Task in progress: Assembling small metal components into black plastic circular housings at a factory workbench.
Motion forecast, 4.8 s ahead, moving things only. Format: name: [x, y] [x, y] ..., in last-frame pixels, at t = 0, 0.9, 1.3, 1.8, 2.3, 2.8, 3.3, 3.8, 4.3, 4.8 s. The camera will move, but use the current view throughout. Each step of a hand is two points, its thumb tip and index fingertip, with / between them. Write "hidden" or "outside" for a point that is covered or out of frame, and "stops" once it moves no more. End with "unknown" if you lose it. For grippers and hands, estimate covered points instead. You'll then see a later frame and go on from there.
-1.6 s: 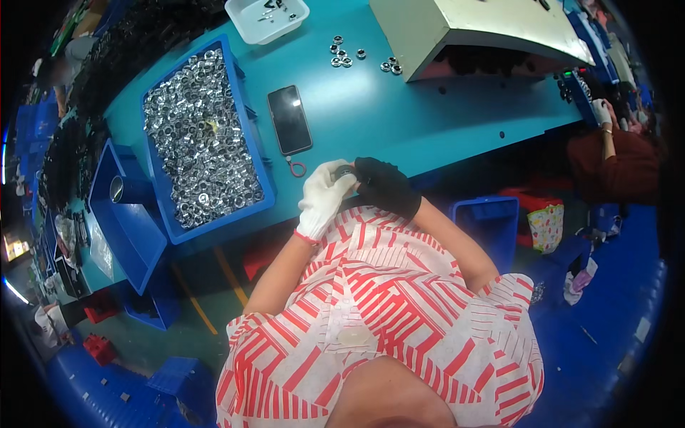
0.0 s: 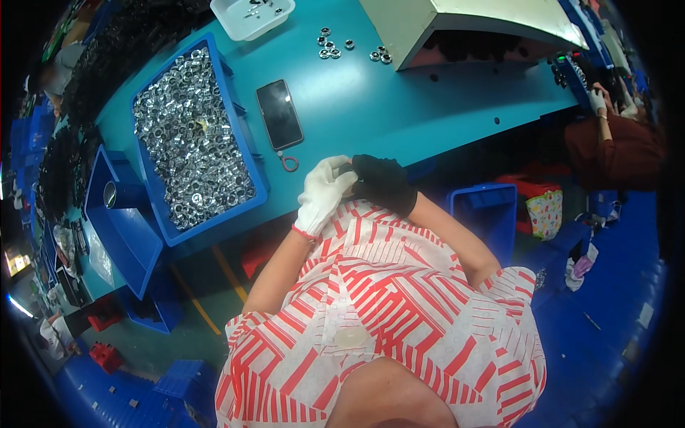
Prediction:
black ring housing: [347, 171] [347, 171] [350, 167] [342, 174] [360, 158] [353, 166] [347, 161] [348, 167] [351, 162] [352, 159]
left hand: [353, 173]/[349, 160] [352, 171]/[349, 160] [353, 172]/[351, 160] [350, 175]/[345, 161] [352, 159]/[352, 149] [346, 169]/[346, 154] stops
right hand: [352, 188]/[352, 165] [357, 183]/[351, 162] [359, 184]/[355, 165] [354, 185]/[347, 175] [364, 172]/[360, 151] [360, 165]/[351, 156] [358, 170]/[353, 149] [357, 181]/[353, 164] [356, 178]/[351, 156] [359, 161]/[356, 153]

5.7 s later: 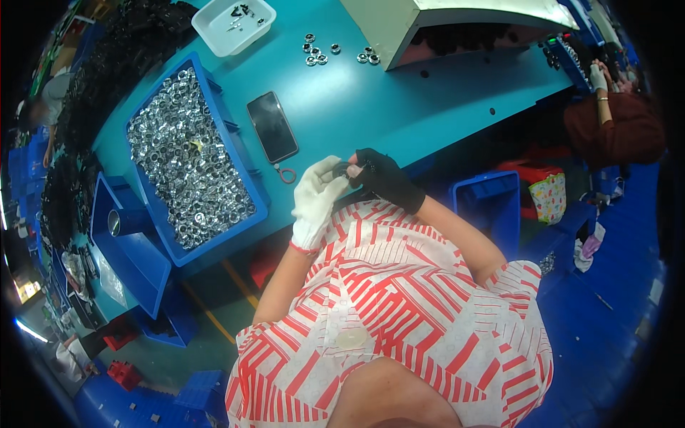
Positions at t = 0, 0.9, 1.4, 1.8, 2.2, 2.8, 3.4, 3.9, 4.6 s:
black ring housing: [344, 170] [345, 181] [344, 177] [346, 175] [354, 180] [358, 179] hidden hidden hidden
left hand: [347, 180]/[340, 159] [349, 191]/[340, 164] [346, 183]/[338, 161] [345, 183]/[349, 162] [349, 183]/[350, 164] [348, 173]/[349, 162] [343, 177]/[344, 171] [346, 184]/[345, 180] [348, 173]/[349, 166]
right hand: [352, 169]/[350, 165] [352, 180]/[351, 178] [356, 179]/[352, 172] [360, 189]/[354, 163] [361, 192]/[357, 167] [364, 181]/[358, 169] [412, 187]/[413, 178] [423, 83]/[424, 78] [406, 101]/[399, 103]

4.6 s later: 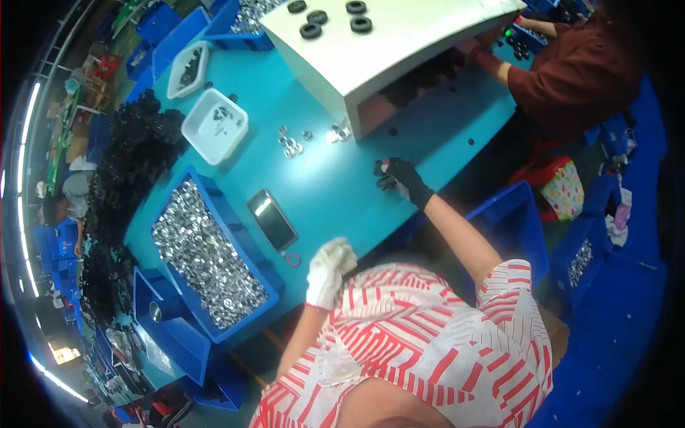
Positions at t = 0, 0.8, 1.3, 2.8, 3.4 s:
black ring housing: [381, 168] [343, 241] [339, 246] [332, 246] [339, 259]
left hand: [343, 247]/[345, 239] [335, 248]/[340, 236] [333, 252]/[335, 239] [332, 250]/[334, 238] [345, 263]/[335, 245]
right hand: [387, 163]/[382, 166] [350, 255]/[345, 232] [347, 257]/[339, 237] [346, 255]/[338, 241] [349, 263]/[344, 250]

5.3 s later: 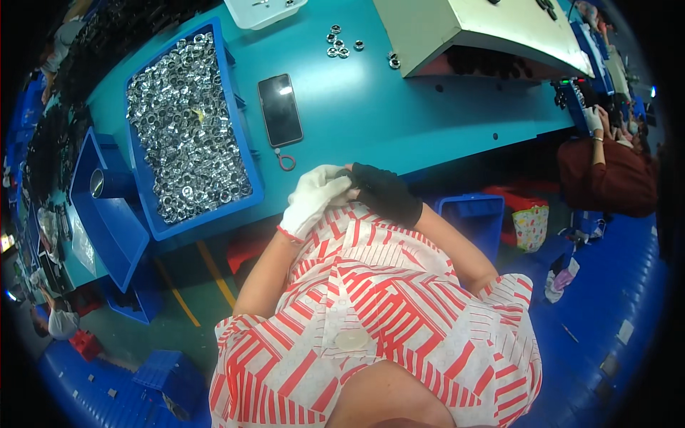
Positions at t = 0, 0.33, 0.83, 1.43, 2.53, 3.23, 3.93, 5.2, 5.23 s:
black ring housing: [345, 177] [346, 175] [346, 177] [348, 158] [347, 166] [352, 165] [365, 162] hidden hidden
shiny metal hub: hidden hidden hidden [353, 158] [351, 167] [356, 167] [370, 163] hidden hidden
left hand: [349, 177]/[350, 173] [356, 178]/[354, 170] [355, 182]/[347, 159] [353, 160]/[351, 142] [355, 172]/[350, 150] [352, 176]/[353, 155] [329, 161]/[331, 151] [316, 184]/[315, 176] [317, 184]/[316, 176]
right hand: [354, 193]/[350, 170] [352, 194]/[348, 167] [350, 195]/[349, 167] [352, 173]/[350, 149] [352, 182]/[354, 158] [355, 181]/[355, 156] [383, 152]/[355, 169] [407, 140]/[407, 141] [406, 131]/[406, 131]

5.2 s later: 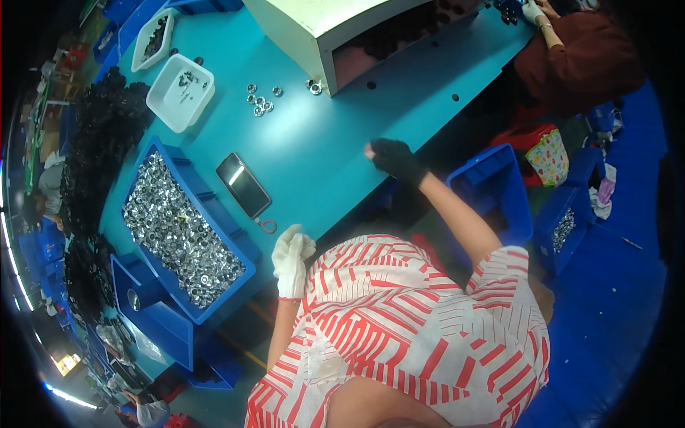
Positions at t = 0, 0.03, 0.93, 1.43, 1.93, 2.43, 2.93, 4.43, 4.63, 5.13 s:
black ring housing: hidden hidden hidden [330, 168] [308, 203] [303, 217] [306, 213] [297, 229] [300, 227] [309, 224]
bunch of shiny metal hubs: [261, 101] [261, 101] [261, 101] [261, 101] [261, 101] [261, 101] [261, 101] [258, 96] [258, 99] [273, 119]
left hand: [300, 235]/[300, 226] [300, 235]/[301, 226] [308, 224]/[306, 215] [305, 190]/[310, 180] [293, 207]/[300, 194] [306, 211]/[315, 196] [311, 214]/[317, 201] [290, 230]/[296, 219] [292, 229]/[298, 218] [302, 225]/[306, 215]
right hand: [369, 154]/[372, 152] [363, 146]/[366, 143] [382, 78]/[384, 69] [337, 181]/[334, 156] [321, 214]/[307, 188] [311, 226]/[294, 203] [309, 228]/[301, 204] [265, 115]/[259, 90] [262, 114]/[255, 96] [285, 143]/[273, 128]

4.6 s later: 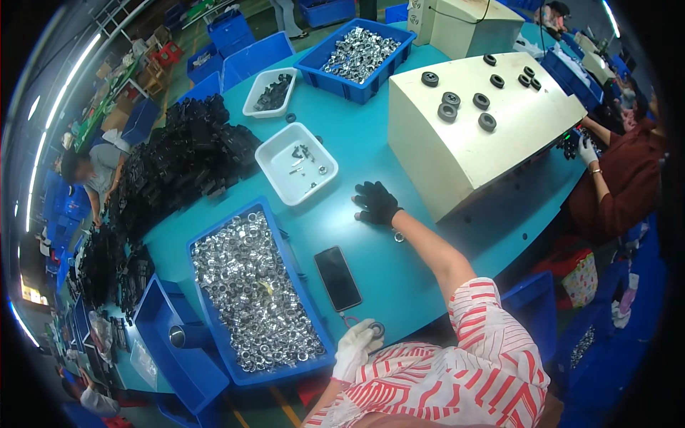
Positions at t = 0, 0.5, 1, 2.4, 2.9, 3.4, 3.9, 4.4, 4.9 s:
black ring housing: [376, 330] [384, 328] [388, 326] [408, 317] [409, 322] stops
bunch of shiny metal hubs: [364, 203] [377, 228] [392, 257] [402, 260] stops
left hand: [371, 330]/[374, 321] [380, 329]/[381, 319] [384, 327]/[386, 317] [402, 320]/[404, 307] [404, 324]/[405, 312] [409, 325]/[408, 310] [407, 326]/[415, 310] [407, 323]/[408, 308] [416, 331]/[406, 311]
right hand: [361, 217]/[357, 198] [376, 251]/[369, 234] [389, 268]/[386, 249] [425, 314]/[417, 303] [430, 312]/[420, 304] [423, 318]/[416, 310] [421, 319]/[418, 307] [420, 323]/[418, 312] [422, 331]/[418, 312]

